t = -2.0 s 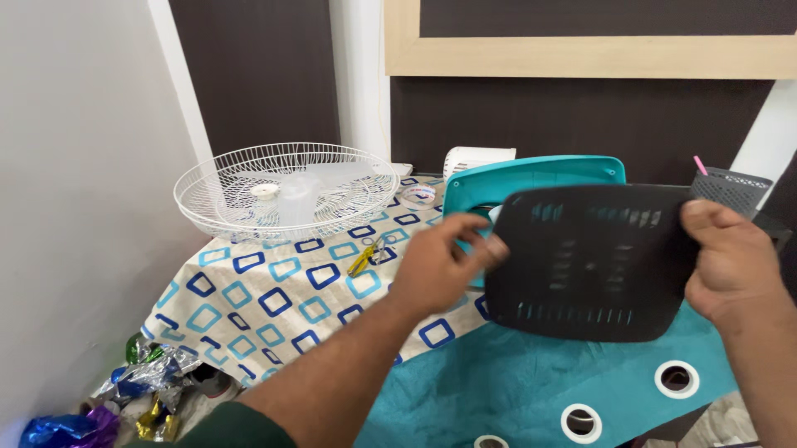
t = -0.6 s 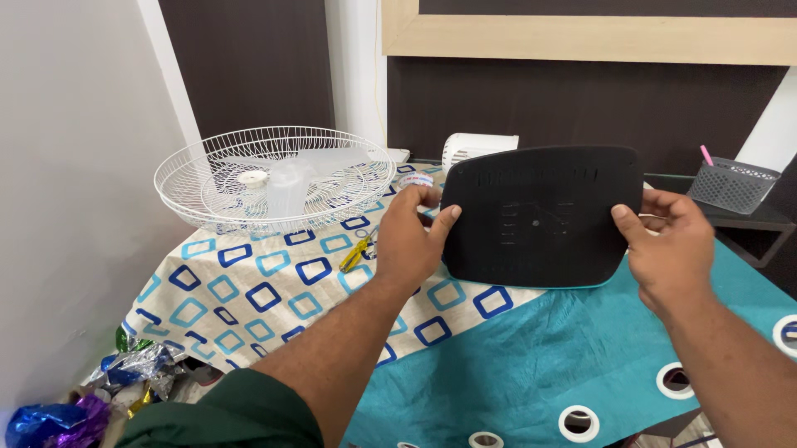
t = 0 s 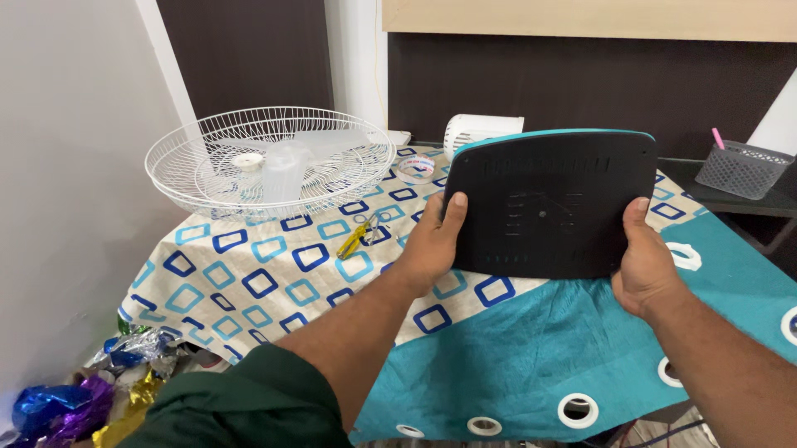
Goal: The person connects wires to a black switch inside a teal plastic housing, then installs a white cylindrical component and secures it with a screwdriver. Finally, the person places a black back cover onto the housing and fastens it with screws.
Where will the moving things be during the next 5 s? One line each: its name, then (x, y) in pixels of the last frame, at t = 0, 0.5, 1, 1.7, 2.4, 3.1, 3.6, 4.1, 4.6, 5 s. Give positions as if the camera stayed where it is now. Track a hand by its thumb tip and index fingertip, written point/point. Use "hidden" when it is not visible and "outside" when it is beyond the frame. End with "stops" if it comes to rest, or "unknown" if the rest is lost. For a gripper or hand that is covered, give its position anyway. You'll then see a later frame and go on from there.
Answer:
black back cover: (544, 209) (558, 202) (556, 202) (548, 209) stops
left hand: (458, 194)/(460, 198) (460, 165)/(463, 170) (461, 165)/(478, 178) (485, 208)/(477, 213) (483, 205)/(472, 212) (491, 252)/(466, 216) (498, 264)/(447, 208) (500, 272)/(448, 220) (480, 194)/(445, 184) (501, 141)/(481, 155)
right hand: (642, 197)/(608, 204) (650, 197)/(605, 192) (625, 205)/(601, 203) (627, 194)/(611, 190) (625, 157)/(609, 168) (579, 246)/(589, 229) (559, 268)/(626, 220) (554, 274)/(635, 221) (591, 220)/(624, 207) (625, 145)/(608, 165)

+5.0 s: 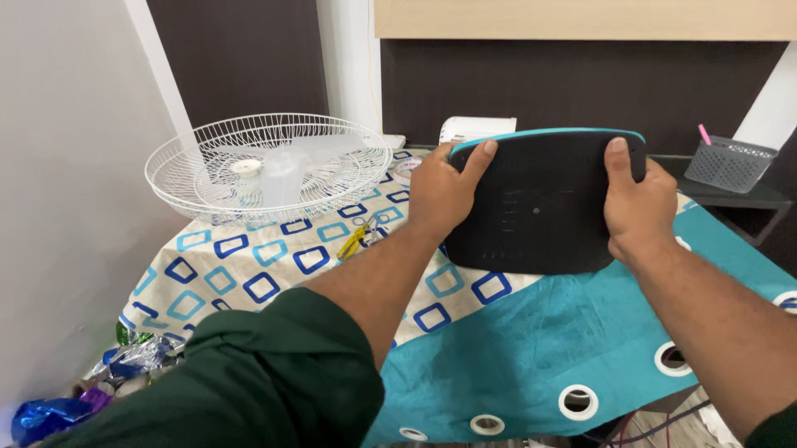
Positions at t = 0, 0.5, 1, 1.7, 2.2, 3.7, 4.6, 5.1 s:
black back cover: (539, 205) (536, 215) (540, 213) (542, 216) (521, 207) stops
teal plastic fan housing: (548, 131) (542, 138) (547, 135) (548, 138) (520, 135) stops
left hand: (493, 143)/(474, 158) (492, 180)/(456, 160) (493, 275)/(446, 210) (487, 277)/(434, 210) (354, 255)/(354, 241) (361, 244)/(355, 243) (364, 224)/(357, 222) (382, 205)/(398, 209)
right hand: (616, 144)/(600, 164) (599, 170)/(598, 174) (557, 269)/(603, 223) (572, 248)/(630, 214) (424, 283)/(428, 268) (387, 257)/(383, 254) (455, 167)/(483, 143) (461, 163)/(489, 145)

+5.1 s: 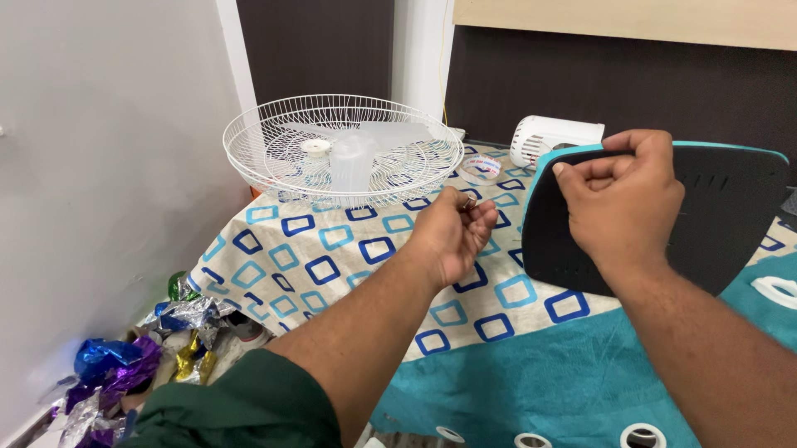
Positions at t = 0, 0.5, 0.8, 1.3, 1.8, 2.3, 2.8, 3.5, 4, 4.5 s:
black back cover: (679, 227) (679, 227) (679, 227) (675, 224) (674, 224) (677, 224) (681, 224) (647, 231) (647, 231) (647, 212)
yellow screwdriver: hidden hidden (422, 226) (422, 226) (422, 226) (422, 226) (422, 226) (413, 220) (571, 252) (595, 239)
left hand: (465, 198)/(481, 204) (473, 199)/(478, 210) (542, 175)/(534, 168) (549, 172)/(546, 174) (547, 175)/(549, 167) (545, 176)/(547, 166) (543, 187)/(540, 165) (406, 235)/(390, 242) (554, 268)/(562, 304) (546, 168)/(522, 167)
right hand: (571, 164)/(610, 148) (563, 168)/(572, 169) (560, 169)/(564, 168) (562, 170)/(568, 169) (557, 164)/(574, 174) (561, 171)/(568, 166) (556, 176)/(580, 189) (541, 280)/(558, 290) (560, 243)/(532, 252) (582, 218)/(568, 231)

